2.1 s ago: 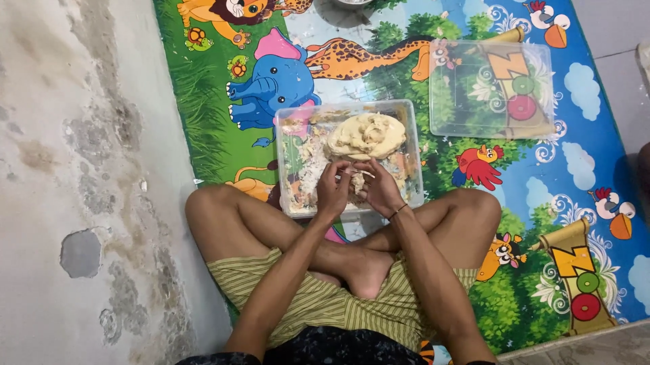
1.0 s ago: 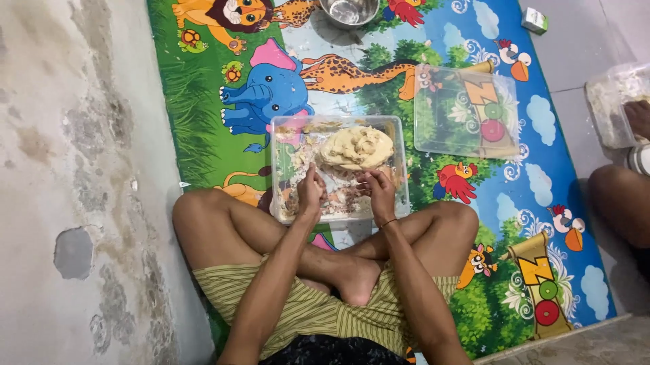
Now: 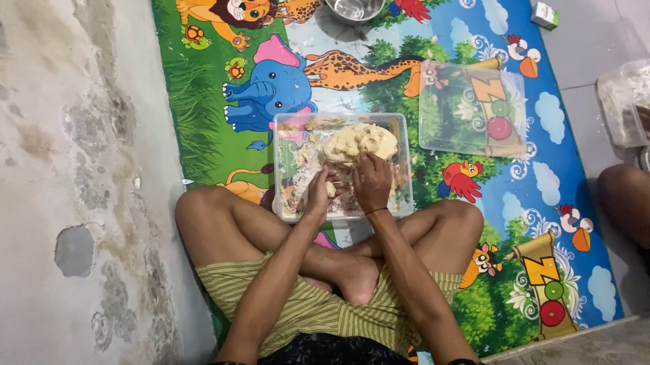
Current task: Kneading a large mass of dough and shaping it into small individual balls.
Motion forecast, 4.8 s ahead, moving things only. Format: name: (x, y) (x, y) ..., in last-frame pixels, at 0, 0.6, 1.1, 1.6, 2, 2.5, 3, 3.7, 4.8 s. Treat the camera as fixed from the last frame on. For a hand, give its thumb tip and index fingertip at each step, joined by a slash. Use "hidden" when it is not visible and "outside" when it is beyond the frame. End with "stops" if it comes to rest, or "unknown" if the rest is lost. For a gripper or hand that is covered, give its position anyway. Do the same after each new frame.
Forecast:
small dough ball: (330, 189) (332, 189) (337, 186) (335, 185) (349, 187) (366, 189) (369, 193) (318, 187) (366, 193)
left hand: (324, 166)/(334, 173) (323, 167)/(334, 171) (336, 171)/(340, 172) (330, 163)/(337, 180) (342, 173)/(345, 178) (358, 183)/(362, 174) (345, 175)/(352, 169) (298, 155)/(311, 178) (324, 165)/(335, 166)
right hand: (356, 163)/(359, 154) (346, 184)/(348, 178) (347, 184)/(349, 178) (335, 185)/(346, 170) (354, 172)/(340, 174) (369, 166)/(362, 179) (384, 167)/(364, 188) (376, 167)/(354, 169) (369, 167)/(370, 188)

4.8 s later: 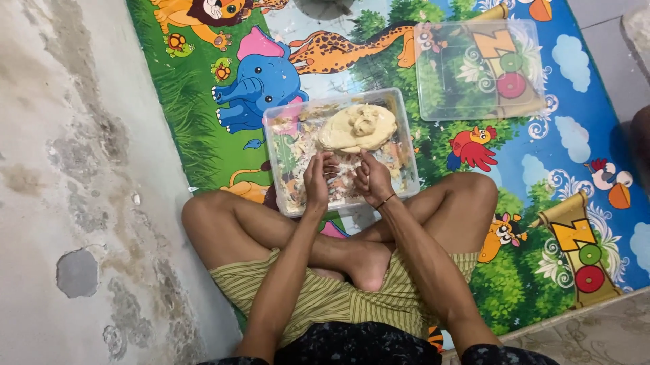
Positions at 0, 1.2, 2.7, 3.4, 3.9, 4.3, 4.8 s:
small dough ball: (364, 177) hidden hidden (363, 178) (333, 175) (321, 180) (360, 176)
left hand: (317, 154)/(330, 154) (334, 162)/(346, 164) (310, 153)/(318, 175) (313, 155)/(327, 152) (316, 157)/(335, 156) (309, 154)/(323, 173) (338, 168)/(360, 167)
right hand: (364, 150)/(367, 172) (349, 154)/(334, 161) (346, 160)/(334, 164) (359, 152)/(365, 173) (363, 149)/(334, 156) (353, 157)/(341, 159) (362, 150)/(353, 160)

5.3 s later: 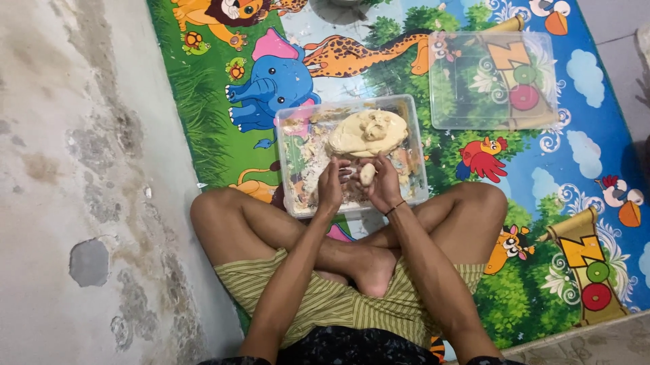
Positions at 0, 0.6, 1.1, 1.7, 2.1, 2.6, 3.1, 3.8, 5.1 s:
small dough ball: (368, 174) (367, 179) (366, 182) (328, 176) (322, 178) (358, 182) (346, 172) hidden hidden
left hand: (333, 159)/(349, 162) (320, 156)/(330, 178) (336, 163)/(355, 162) (317, 159)/(333, 161) (305, 153)/(323, 174) (317, 154)/(335, 157) (329, 156)/(343, 159) (346, 165)/(352, 174) (322, 156)/(331, 179)
right hand: (378, 151)/(362, 162) (361, 159)/(348, 162) (364, 157)/(358, 171) (369, 154)/(348, 154) (354, 162)/(340, 166) (358, 159)/(356, 174) (364, 159)/(344, 160) (349, 164)/(339, 168) (354, 161)/(341, 166)

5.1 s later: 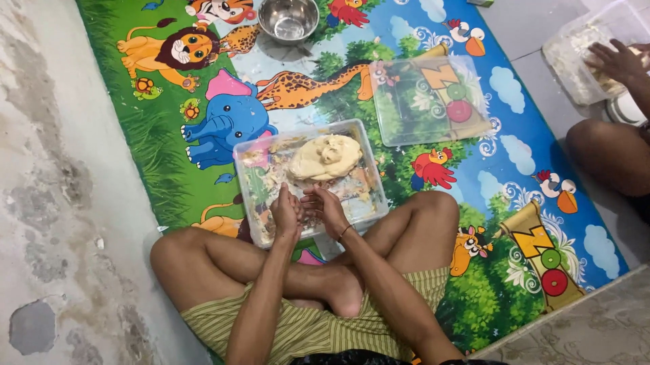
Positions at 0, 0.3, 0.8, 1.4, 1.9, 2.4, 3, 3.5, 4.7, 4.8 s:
small dough ball: hidden (322, 203) (327, 204) (327, 206) (327, 207) (301, 206) (320, 204) (326, 202) (328, 208) (321, 204)
left hand: (284, 184)/(295, 205) (315, 196)/(326, 196) (291, 184)/(308, 187) (278, 185)/(293, 206) (284, 187)/(305, 191) (282, 186)/(302, 187) (285, 184)/(310, 187) (296, 186)/(310, 191) stops
right hand: (316, 185)/(304, 192) (318, 181)/(309, 192) (328, 180)/(323, 202) (317, 185)/(303, 192) (325, 181)/(329, 198) (328, 181)/(311, 184) (322, 180)/(311, 190) (334, 177)/(323, 191) (330, 182)/(329, 198) (331, 179)/(321, 188)

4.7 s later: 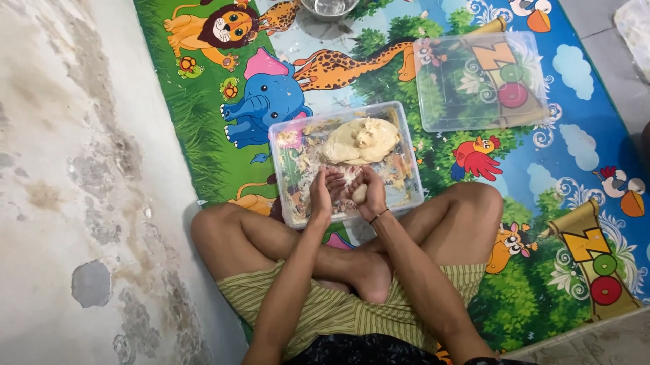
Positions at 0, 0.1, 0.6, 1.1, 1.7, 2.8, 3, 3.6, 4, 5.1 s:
small dough ball: (360, 193) (352, 188) (354, 191) (356, 195) (329, 195) hidden hidden hidden hidden hidden
left hand: (321, 166)/(336, 172) (324, 167)/(339, 172) (329, 167)/(334, 193) (325, 169)/(336, 179) (319, 170)/(331, 187) (275, 186)/(316, 162) (296, 203)/(339, 187) (298, 206)/(330, 198) (288, 199)/(330, 195) (295, 201)/(329, 179)
right hand: (363, 166)/(361, 182) (364, 163)/(353, 171) (359, 169)/(349, 173) (353, 169)/(354, 185) (371, 163)/(355, 163) (314, 229)/(305, 201) (314, 248)/(306, 215) (326, 234)/(315, 211) (326, 237)/(317, 213) (307, 247)/(297, 225)

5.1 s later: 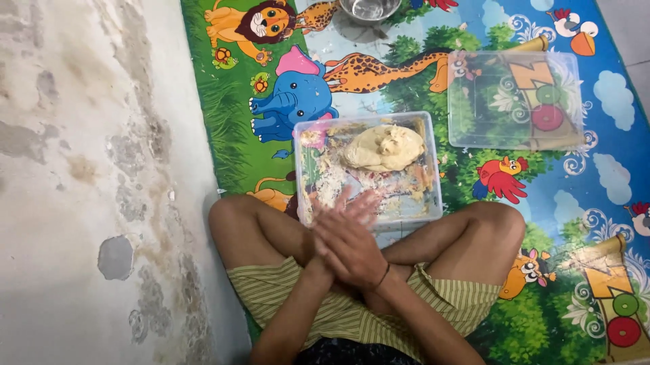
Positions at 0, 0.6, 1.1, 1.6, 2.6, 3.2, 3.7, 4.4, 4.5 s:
small dough ball: hidden (352, 195) (345, 195) (346, 190) (345, 185) (344, 181) (350, 186) (360, 188) (361, 190)
left hand: (313, 199)/(348, 181) (352, 183)/(360, 186) (338, 180)/(350, 187) (329, 175)/(352, 178) (356, 189)/(347, 171) (352, 184)/(343, 170) (350, 180)/(355, 171) (367, 192)/(363, 172) (371, 195)/(362, 173)
right hand: (320, 246)/(312, 222) (365, 180)/(357, 177) (359, 182)/(362, 181) (364, 181)/(354, 181) (363, 180)/(355, 179) (363, 181)/(354, 179) (362, 180)/(354, 179) (372, 174)/(358, 176) (370, 175)/(358, 178)

